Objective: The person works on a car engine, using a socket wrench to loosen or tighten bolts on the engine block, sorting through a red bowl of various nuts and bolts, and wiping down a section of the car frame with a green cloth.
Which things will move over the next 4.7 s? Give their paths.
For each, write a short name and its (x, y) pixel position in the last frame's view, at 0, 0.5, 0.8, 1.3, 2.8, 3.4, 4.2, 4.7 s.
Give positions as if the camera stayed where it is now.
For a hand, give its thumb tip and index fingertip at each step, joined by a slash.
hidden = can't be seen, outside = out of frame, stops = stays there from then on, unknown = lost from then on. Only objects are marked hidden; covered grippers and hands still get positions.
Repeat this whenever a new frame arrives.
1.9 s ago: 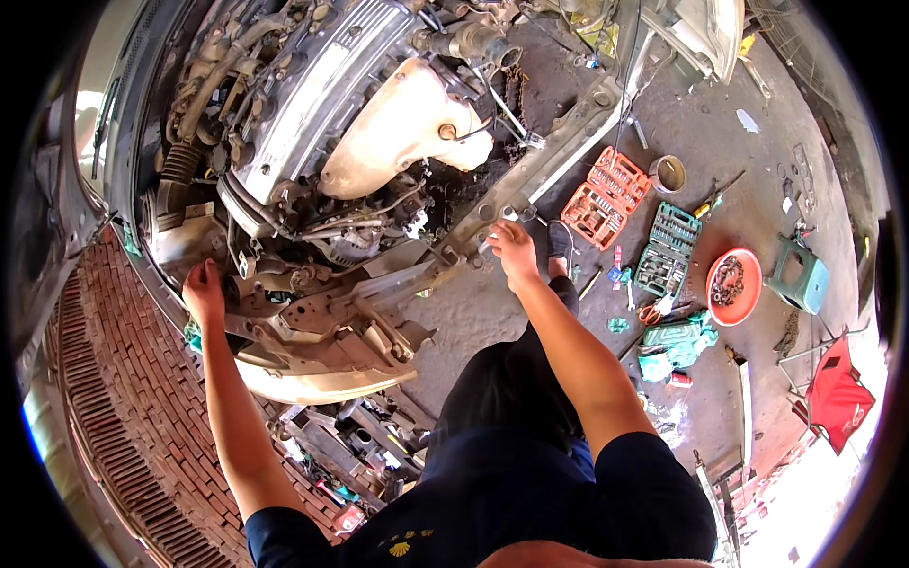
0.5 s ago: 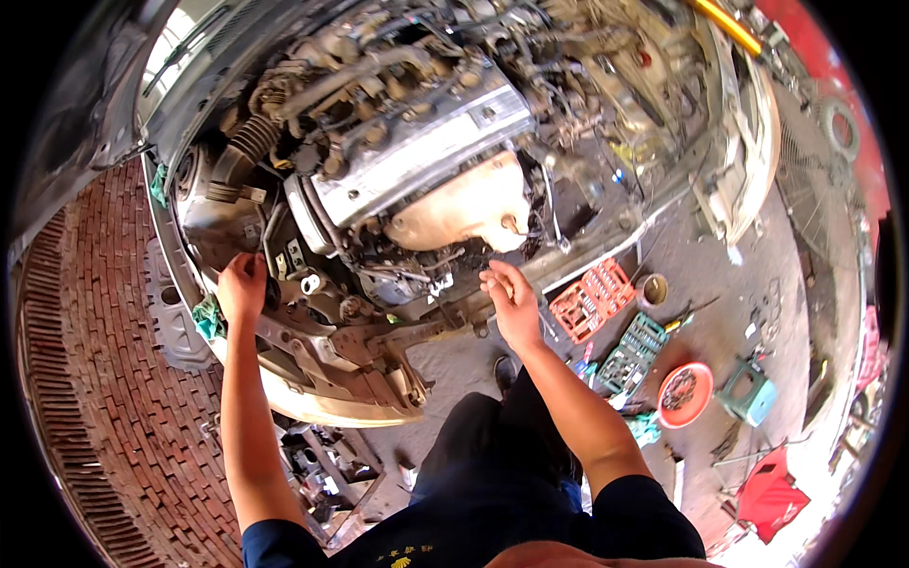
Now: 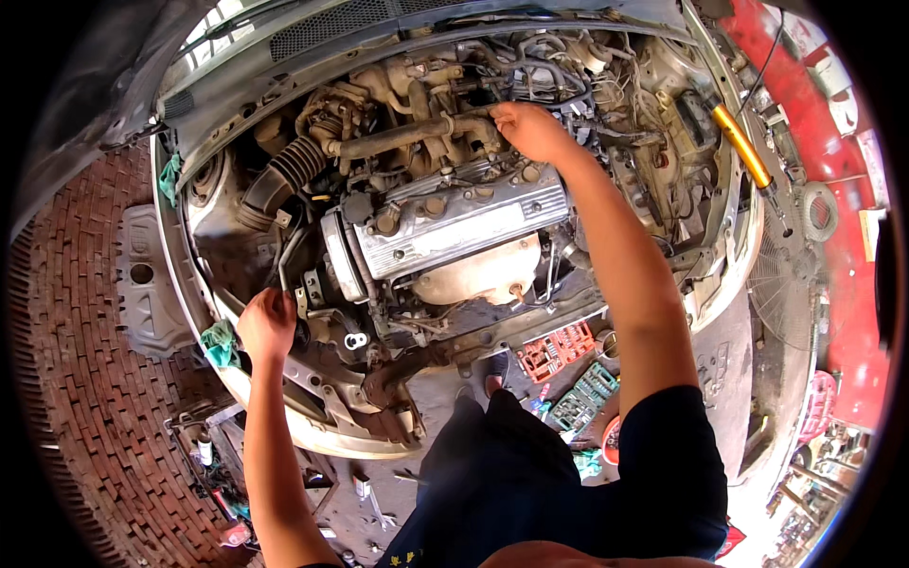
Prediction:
left hand: (284, 295)/(277, 306) (282, 301)/(278, 309) (281, 301)/(279, 307) (278, 303)/(277, 308) (295, 302)/(286, 303) (305, 300)/(293, 305) (304, 305)/(295, 300) (283, 298)/(283, 294)
right hand: (497, 124)/(492, 111) (480, 147)/(488, 141) (482, 144)/(486, 134) (530, 109)/(524, 105) (523, 172)/(539, 156) (542, 148)/(569, 141) (533, 161)/(555, 144) (523, 159)/(542, 144)

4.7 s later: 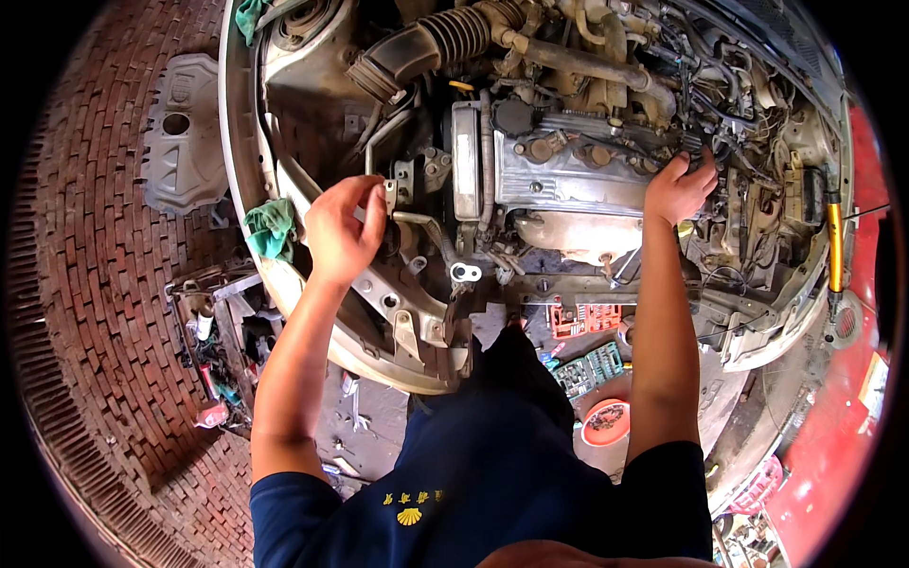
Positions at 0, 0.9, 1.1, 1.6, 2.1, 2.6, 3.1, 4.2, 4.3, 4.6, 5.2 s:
left hand: (381, 188)/(380, 181) (341, 182)/(363, 177) (343, 185)/(373, 179) (330, 195)/(360, 184) (345, 163)/(352, 150) (368, 203)/(360, 185) (378, 205)/(367, 188) (370, 201)/(400, 205) (371, 201)/(401, 206) (374, 203)/(403, 207) (365, 203)/(405, 213)
right hand: (687, 150)/(706, 146) (608, 225)/(618, 200) (460, 290)/(468, 252) (435, 247)/(454, 257) (441, 233)/(458, 247) (478, 228)/(482, 234) (487, 233)/(490, 240) (491, 238)/(493, 244) (491, 238)/(491, 245) (480, 231)/(485, 234) outside

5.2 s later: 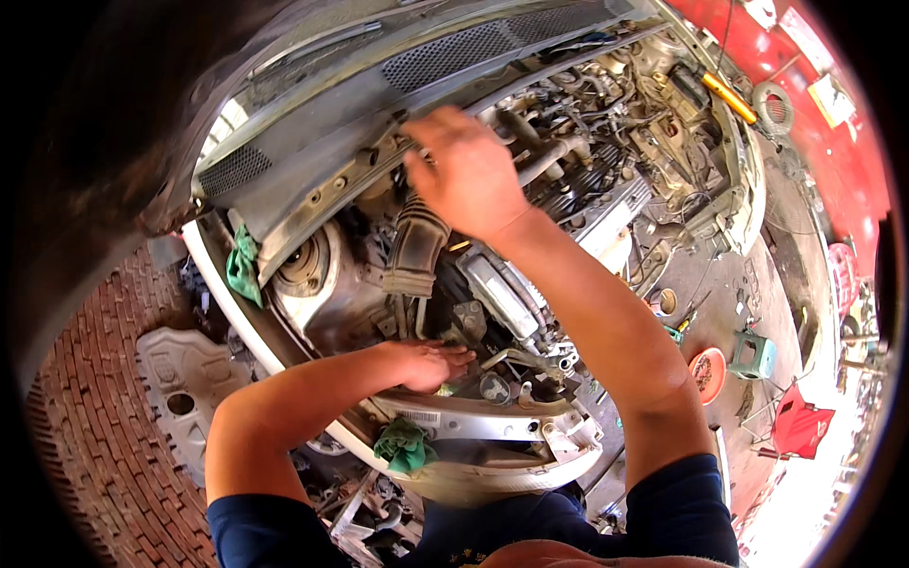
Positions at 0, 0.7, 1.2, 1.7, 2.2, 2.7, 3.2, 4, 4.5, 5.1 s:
left hand: (432, 383)/(465, 368) (424, 384)/(459, 369) (426, 382)/(462, 370) (428, 383)/(464, 368) (424, 380)/(453, 364) (435, 335)/(450, 329) (610, 396)/(624, 366) (648, 384)/(636, 376) (584, 467)/(573, 467) (584, 468)/(571, 470)
right hand: (415, 159)/(412, 128) (438, 152)/(444, 118) (321, 122)/(364, 72) (298, 161)/(308, 93) (546, 253)/(559, 197) (622, 535)/(643, 528) (639, 492)/(649, 490) (669, 470)/(663, 475) (674, 388)/(665, 392) (688, 396)/(687, 397)

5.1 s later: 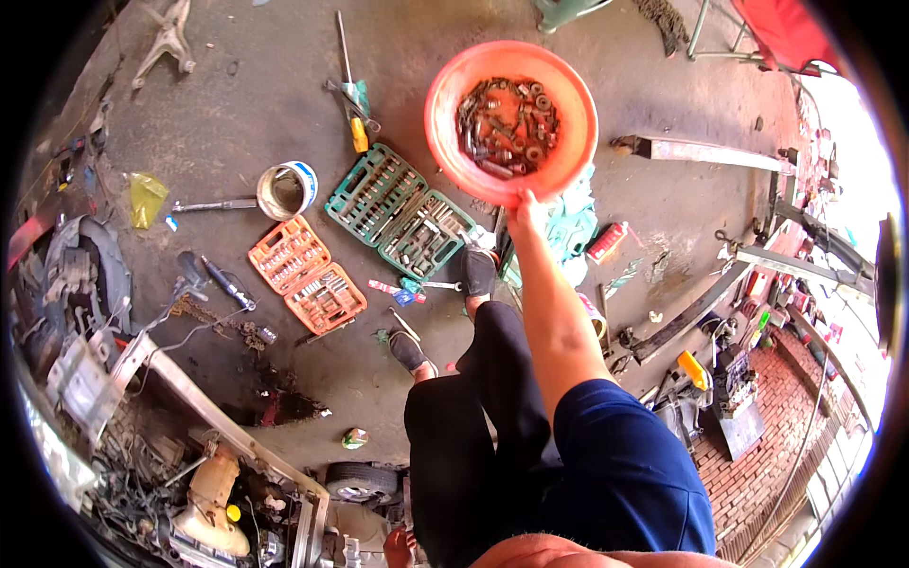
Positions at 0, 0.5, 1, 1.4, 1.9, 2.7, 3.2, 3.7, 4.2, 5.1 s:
red plastic bowl of nuts and bolts: (511, 124) (426, 342) (238, 562) outside outside outside outside (147, 564) outside (157, 561)
left hand: (407, 527)/(410, 520) (421, 523)/(419, 513) outside outside outside outside outside outside/(171, 561) outside outside
right hand: (520, 185)/(526, 179) (559, 365)/(542, 341) outside outside outside outside outside/(165, 557) (144, 560)/(142, 539) unknown

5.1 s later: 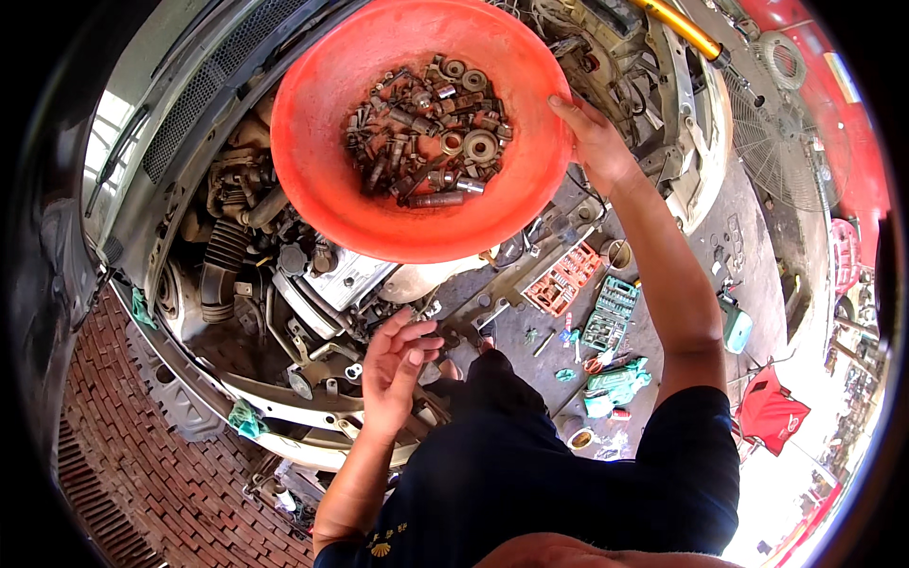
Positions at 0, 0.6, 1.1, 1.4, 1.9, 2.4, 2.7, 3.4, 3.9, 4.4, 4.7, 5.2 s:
small dark bolt: hidden hidden hidden hidden (391, 57) (390, 83) (456, 59) hidden hidden hidden hidden hidden
small metal bolt: hidden hidden hidden hidden hidden hidden hidden hidden hidden (415, 69) (495, 52) (588, 137)
left hand: (421, 350)/(411, 310) (468, 237)/(482, 222) (476, 235)/(492, 219) (492, 276)/(498, 245) (436, 386)/(440, 353) (425, 414)/(428, 381) (407, 445)/(389, 412) (332, 428)/(303, 408) (332, 426)/(306, 407) unknown
right hand: (554, 98)/(544, 100) (486, 117)/(484, 109) (484, 112)/(479, 106) (420, 81)/(413, 73) (400, 56)/(380, 52) (413, 76)/(393, 67) (457, 68)/(440, 48) (462, 90)/(451, 74) (398, 113)/(398, 100) (436, 65)/(426, 58) (513, 38)/(506, 31) (598, 136)/(590, 122)

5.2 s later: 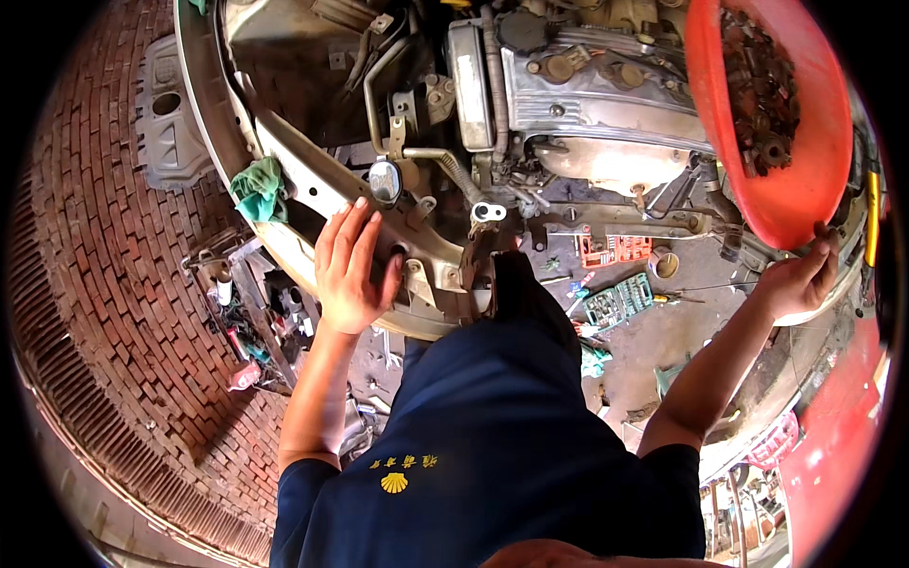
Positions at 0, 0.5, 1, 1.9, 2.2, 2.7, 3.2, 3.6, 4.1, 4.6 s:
red plastic bowl of nuts and bolts: (770, 106) (770, 106) (770, 106) (760, 101) (761, 100) (757, 98) (755, 97) (761, 95) (761, 95) (750, 110)
left hand: (388, 255)/(374, 215) (393, 260)/(379, 218) (387, 258)/(375, 216) (695, 190)/(718, 151) (702, 195)/(722, 156) (702, 198)/(718, 158) (703, 197)/(720, 158) (709, 206)/(733, 160) (562, 306)/(581, 275) (454, 314)/(463, 291)
right hand: (829, 241)/(829, 225) (841, 202)/(842, 195) (818, 203)/(825, 197) (815, 251)/(823, 245) (764, 165)/(775, 164) (753, 137)/(761, 127) (740, 146)/(740, 131) (774, 151)/(778, 137) (785, 252)/(784, 246) (765, 189)/(748, 178)

